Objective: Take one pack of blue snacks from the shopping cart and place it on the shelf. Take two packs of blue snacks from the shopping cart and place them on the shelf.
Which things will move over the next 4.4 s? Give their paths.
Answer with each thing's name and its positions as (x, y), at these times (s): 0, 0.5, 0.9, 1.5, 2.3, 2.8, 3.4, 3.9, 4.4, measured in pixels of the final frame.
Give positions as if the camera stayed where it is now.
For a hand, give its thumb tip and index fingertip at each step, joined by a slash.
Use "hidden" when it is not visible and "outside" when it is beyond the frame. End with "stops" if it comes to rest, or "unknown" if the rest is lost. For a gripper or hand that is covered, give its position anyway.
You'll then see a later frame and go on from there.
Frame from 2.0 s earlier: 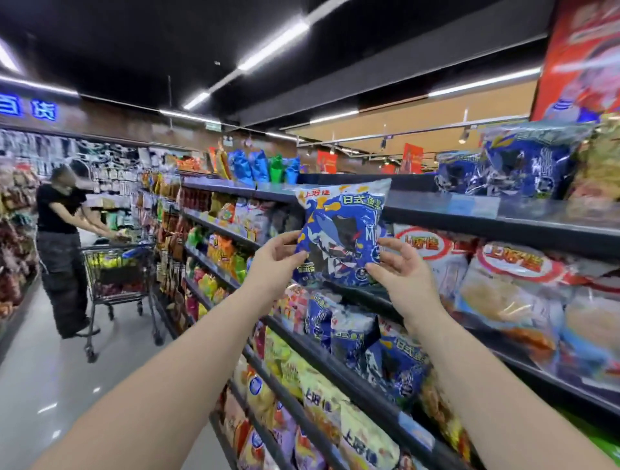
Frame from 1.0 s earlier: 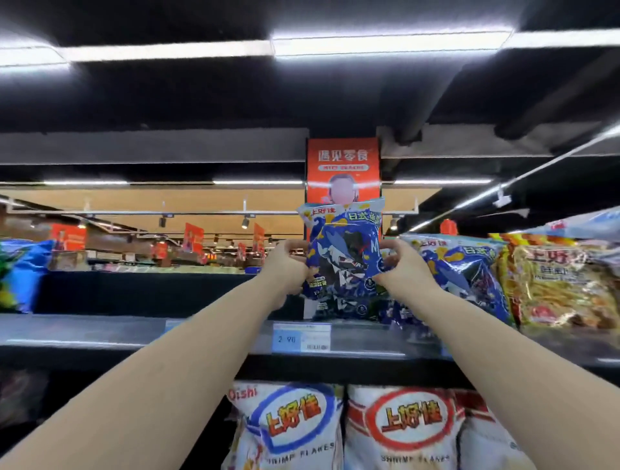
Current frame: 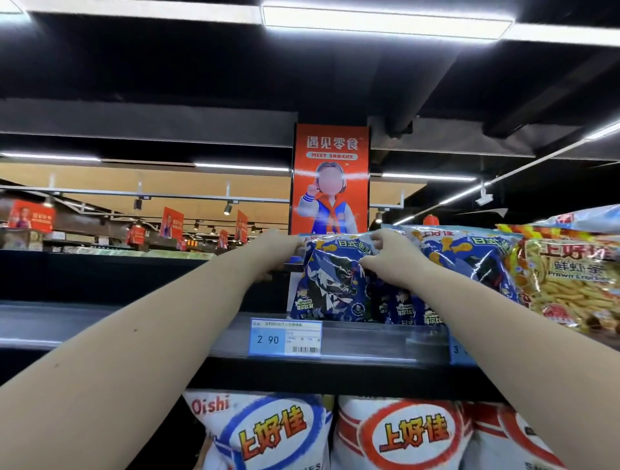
blue snack bag: (332, 277) (344, 270) stops
left hand: (305, 241)/(300, 250) (374, 266)/(373, 249) outside unknown
right hand: (363, 257)/(369, 240) (425, 303)/(413, 274) outside unknown

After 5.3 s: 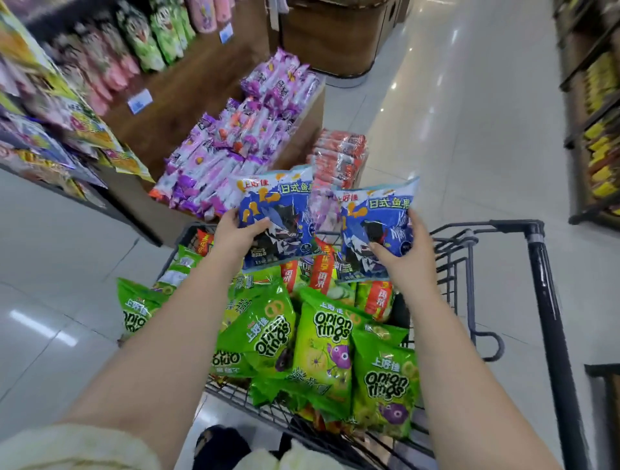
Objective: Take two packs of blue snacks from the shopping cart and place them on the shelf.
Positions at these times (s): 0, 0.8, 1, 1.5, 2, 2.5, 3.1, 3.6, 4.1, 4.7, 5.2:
blue snack bag: (278, 219) outside outside outside outside outside outside outside outside outside outside
blue snack bag: (375, 233) outside outside outside outside outside outside outside outside outside hidden
left hand: (267, 223)/(253, 215) outside outside outside outside outside outside outside outside outside outside
right hand: (369, 245)/(404, 211) outside outside outside outside outside outside outside outside outside outside

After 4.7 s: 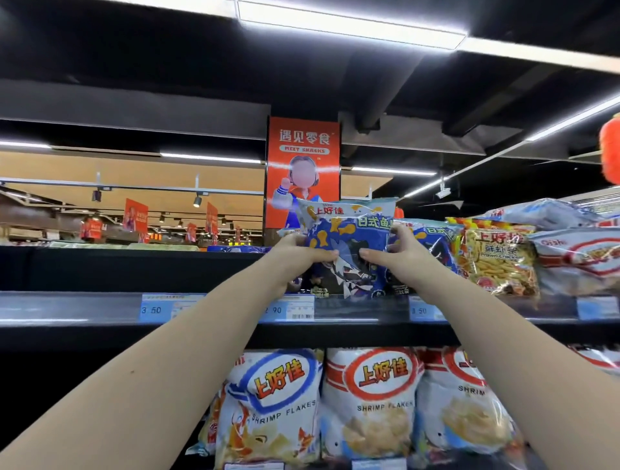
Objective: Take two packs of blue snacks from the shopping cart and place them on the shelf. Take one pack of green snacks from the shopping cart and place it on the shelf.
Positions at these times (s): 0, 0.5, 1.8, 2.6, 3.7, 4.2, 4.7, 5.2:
blue snack bag: (347, 249) (333, 257) (342, 249) stops
left hand: (339, 254)/(325, 245) (316, 256)/(299, 253) outside unknown
right hand: (360, 248)/(374, 230) (346, 256)/(361, 248) outside unknown

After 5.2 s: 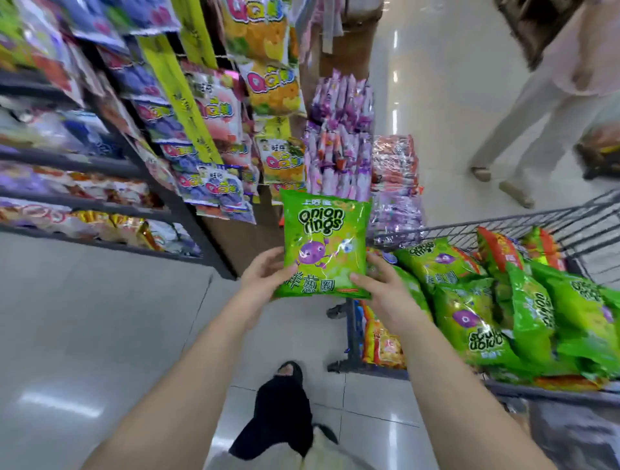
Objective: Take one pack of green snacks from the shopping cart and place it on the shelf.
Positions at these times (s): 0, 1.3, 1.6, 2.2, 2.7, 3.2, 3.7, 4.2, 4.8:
green onion rings bag: (323, 245) outside outside outside outside outside outside outside outside
left hand: (301, 268)/(289, 250) outside outside outside outside outside outside outside outside
right hand: (347, 279)/(354, 255) outside outside outside outside outside outside outside outside

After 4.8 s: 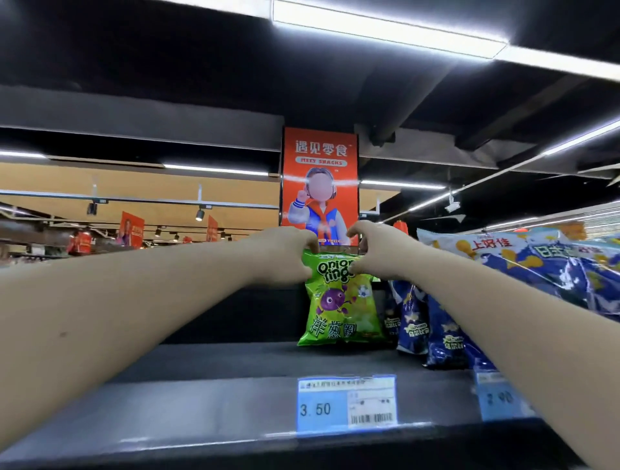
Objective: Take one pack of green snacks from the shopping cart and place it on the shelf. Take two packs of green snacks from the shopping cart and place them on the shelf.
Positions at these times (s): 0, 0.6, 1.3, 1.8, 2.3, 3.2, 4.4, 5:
left hand: (314, 268)/(317, 245) (435, 303)/(424, 269) unknown
right hand: (348, 266)/(347, 233) (487, 334)/(488, 284) unknown

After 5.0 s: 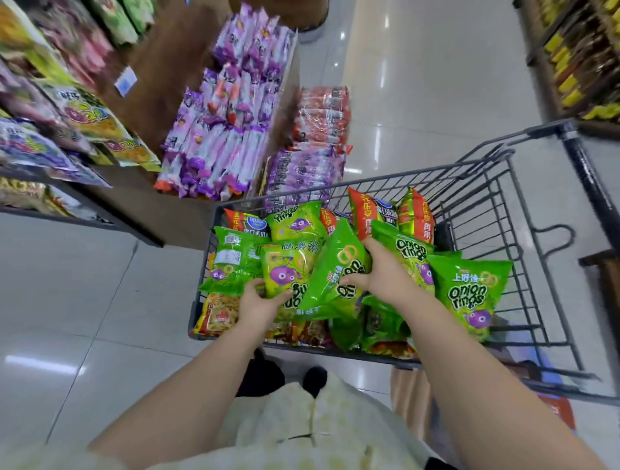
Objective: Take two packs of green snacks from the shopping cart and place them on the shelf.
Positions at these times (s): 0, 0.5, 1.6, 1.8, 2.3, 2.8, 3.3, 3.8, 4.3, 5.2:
green onion rings bag: (289, 277) (189, 278) outside outside outside outside hidden hidden hidden hidden
green onion rings bag: (336, 272) (264, 243) outside outside outside outside hidden hidden outside outside
left hand: (292, 292)/(265, 281) (176, 297)/(166, 287) outside outside outside outside unknown
right hand: (337, 283)/(355, 246) (252, 227)/(289, 200) outside outside outside outside unknown

